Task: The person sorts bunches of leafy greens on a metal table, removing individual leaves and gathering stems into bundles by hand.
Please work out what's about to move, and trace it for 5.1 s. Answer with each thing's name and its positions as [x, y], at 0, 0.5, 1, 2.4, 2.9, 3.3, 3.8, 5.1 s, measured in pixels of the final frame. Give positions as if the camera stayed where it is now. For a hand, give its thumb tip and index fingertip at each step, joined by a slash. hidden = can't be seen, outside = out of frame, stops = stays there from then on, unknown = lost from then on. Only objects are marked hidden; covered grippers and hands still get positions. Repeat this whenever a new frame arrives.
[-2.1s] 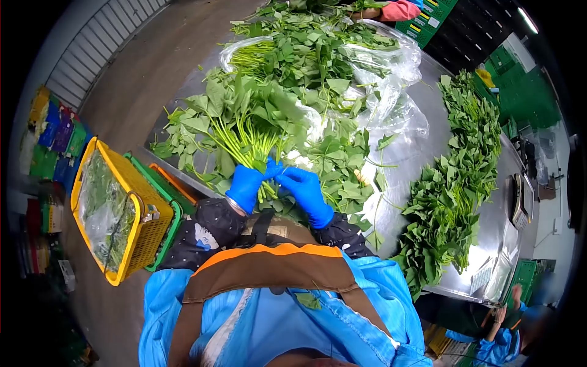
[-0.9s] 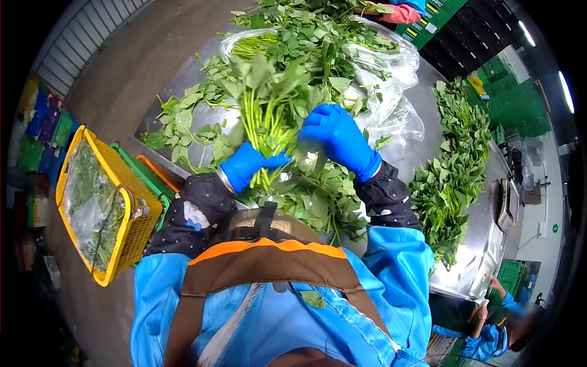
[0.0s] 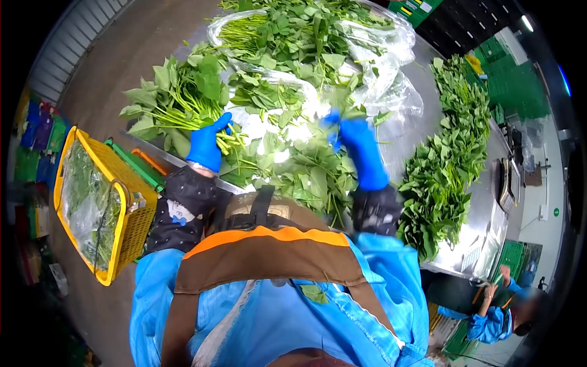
bunch of leafy greens: [183, 106] [224, 137] [211, 139] [251, 95] [237, 98] [229, 99] [212, 95] [257, 124]
pile of loose leaves: [307, 174] [316, 170] [241, 132] stops
left hand: [228, 121]/[230, 124] [245, 174]/[248, 173] [236, 169]/[239, 164] [287, 137]/[283, 130] [279, 134]/[278, 127] [265, 132]/[262, 123] [246, 120]/[243, 116] [235, 179]/[239, 173]
right hand: [336, 131]/[334, 124] [342, 161]/[340, 140] [371, 153]/[382, 141] [284, 164]/[289, 157] [303, 156]/[295, 149] [315, 141]/[298, 129] [326, 155]/[315, 149] [202, 153]/[229, 138]

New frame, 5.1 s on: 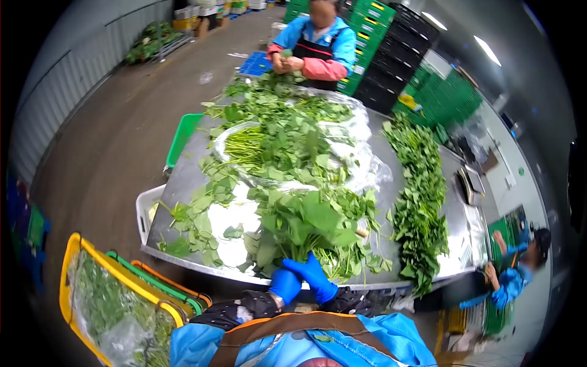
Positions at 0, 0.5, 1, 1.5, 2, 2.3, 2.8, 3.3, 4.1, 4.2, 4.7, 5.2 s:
bunch of leafy greens: [299, 229] [364, 233] [463, 220] [439, 231] [431, 209] [431, 209] [431, 209] hidden hidden hidden hidden hidden
wooden-handled knife: [360, 233] [360, 233] [360, 233] [360, 233] [360, 233] [360, 233] [353, 241] [337, 241] [302, 261] [309, 264] [317, 269] [317, 269]
pile of loose leaves: [266, 239] [266, 239] [266, 239] [266, 239] [266, 239] [284, 255] [228, 242] [214, 222] [165, 193] [171, 189] [162, 209] [162, 209]
left hand: [302, 274]/[301, 269] [360, 284]/[355, 269] [409, 270]/[408, 267] [390, 269]/[388, 267] [390, 268]/[386, 271] [375, 268]/[375, 260] [288, 257]/[288, 240] [253, 246]/[249, 232] [151, 182]/[149, 169] [157, 176]/[154, 164] [200, 181]/[198, 171] [200, 181]/[198, 171]
right hand: [287, 262]/[293, 246] [363, 259]/[365, 250] [467, 235]/[471, 229] [448, 239]/[454, 229] [457, 230]/[459, 223] [433, 219]/[430, 214] [357, 247]/[359, 239] [339, 253]/[337, 249] [304, 270]/[307, 263] [313, 270]/[317, 260] [245, 146]/[240, 125] [244, 157]/[244, 139]

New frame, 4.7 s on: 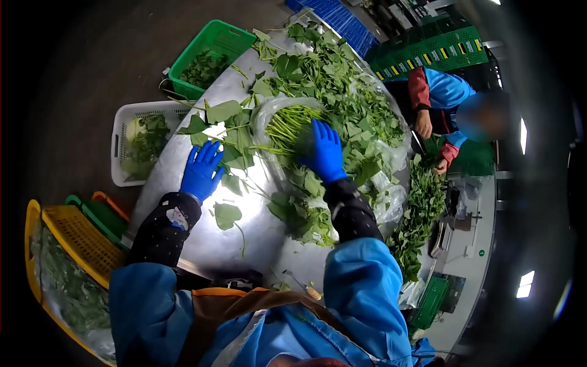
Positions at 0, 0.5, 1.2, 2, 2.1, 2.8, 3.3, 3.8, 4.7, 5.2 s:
bunch of long-stemmed greens: [307, 133] [302, 140] [344, 166] [268, 213] [267, 218] [265, 220] [260, 220] [261, 226] [267, 233] [268, 232]
clear plastic bag: [275, 115] [275, 115] [304, 141] [294, 137] stops
left hand: [222, 169]/[221, 152] [221, 168]/[222, 151] [224, 173]/[223, 157] [272, 254]/[283, 254] [271, 253]/[280, 253] [256, 268]/[253, 262] [245, 258]/[245, 255] [267, 265]/[265, 258] [264, 249]/[261, 252] [259, 244]/[257, 245]
right hand: [304, 152]/[315, 124] [293, 158]/[304, 136] [364, 204]/[371, 184] [326, 265]/[325, 258] [326, 265]/[322, 260] [300, 273]/[298, 268] [288, 271]/[282, 270] [289, 270]/[276, 266] [281, 277]/[270, 270] [280, 280]/[271, 277]

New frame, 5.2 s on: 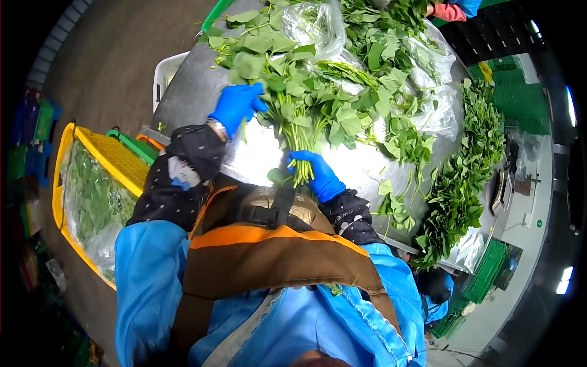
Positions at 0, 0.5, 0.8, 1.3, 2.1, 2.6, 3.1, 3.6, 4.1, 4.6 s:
bunch of long-stemmed greens: [295, 119] [308, 110] [307, 111] [305, 119] [296, 112] [292, 115] [297, 117] [292, 118] [257, 137] [192, 120]
left hand: [262, 86]/[265, 96] [305, 80]/[309, 89] [300, 84]/[302, 92] [310, 80]/[305, 80] [276, 126]/[274, 133] [283, 175]/[279, 175] [263, 156]/[254, 165] [284, 154]/[281, 162] [308, 143]/[308, 122] [281, 119]/[280, 103]
right hand: [298, 153]/[289, 153] [295, 169]/[286, 156] [312, 151]/[292, 143] [303, 151]/[289, 148] [299, 160]/[292, 155] [290, 158]/[286, 152] [290, 165]/[286, 160] [279, 168]/[274, 159] [293, 180]/[289, 175] [350, 170]/[350, 163]

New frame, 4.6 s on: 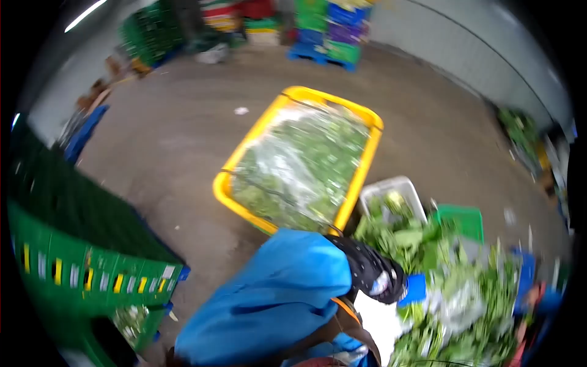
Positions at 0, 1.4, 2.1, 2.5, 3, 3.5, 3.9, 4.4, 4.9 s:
bunch of long-stemmed greens: [399, 252] [393, 272] [406, 313] [400, 328] [409, 331] [444, 339] [418, 335] stops
wooden-handled knife: hidden [380, 343] outside [432, 343] [426, 360] outside outside outside outside
small bunch of leafy stems: hidden hidden hidden hidden hidden hidden hidden outside [413, 350]
left hand: [412, 316]/[420, 312] [399, 308]/[401, 305] [409, 329]/[419, 331] [415, 344]/[417, 346] [405, 343]/[419, 345] [406, 355]/[407, 366] [394, 319]/[396, 329] [397, 329]/[404, 337] [409, 348]/[405, 349]
right hand: outside/[373, 366] [373, 341]/[374, 342] [376, 363]/[381, 364] [413, 353]/[422, 351] [412, 363]/[420, 361] outside outside outside/[382, 363] [385, 352]/[386, 351]

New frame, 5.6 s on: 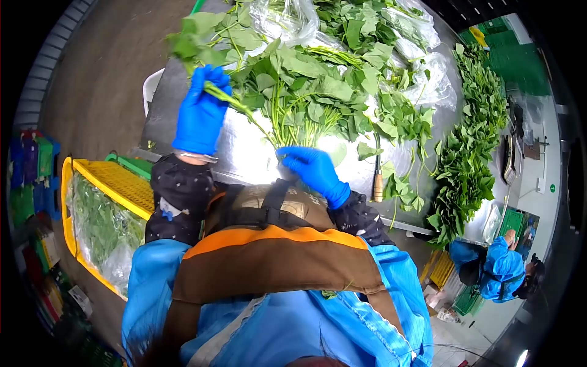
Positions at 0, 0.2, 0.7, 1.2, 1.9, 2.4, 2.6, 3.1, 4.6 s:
small bunch of leafy stems: [209, 78] [219, 110] [207, 117] [272, 92] [241, 89] [243, 93] [241, 100] [175, 118] [186, 90]
left hand: [197, 76]/[211, 68] [223, 129]/[231, 129] [249, 124]/[260, 120] [289, 126]/[289, 129] [253, 111]/[262, 104] [253, 128]/[262, 114] [231, 121]/[256, 122] [183, 128]/[197, 129] [216, 98]/[225, 89]
right hand: [288, 159]/[282, 157] [276, 134]/[284, 133] [297, 123]/[295, 121] [299, 140]/[299, 135] [334, 171]/[336, 168] [270, 144]/[266, 144] [274, 148]/[273, 144] [269, 142]/[277, 138] [345, 101]/[322, 85]

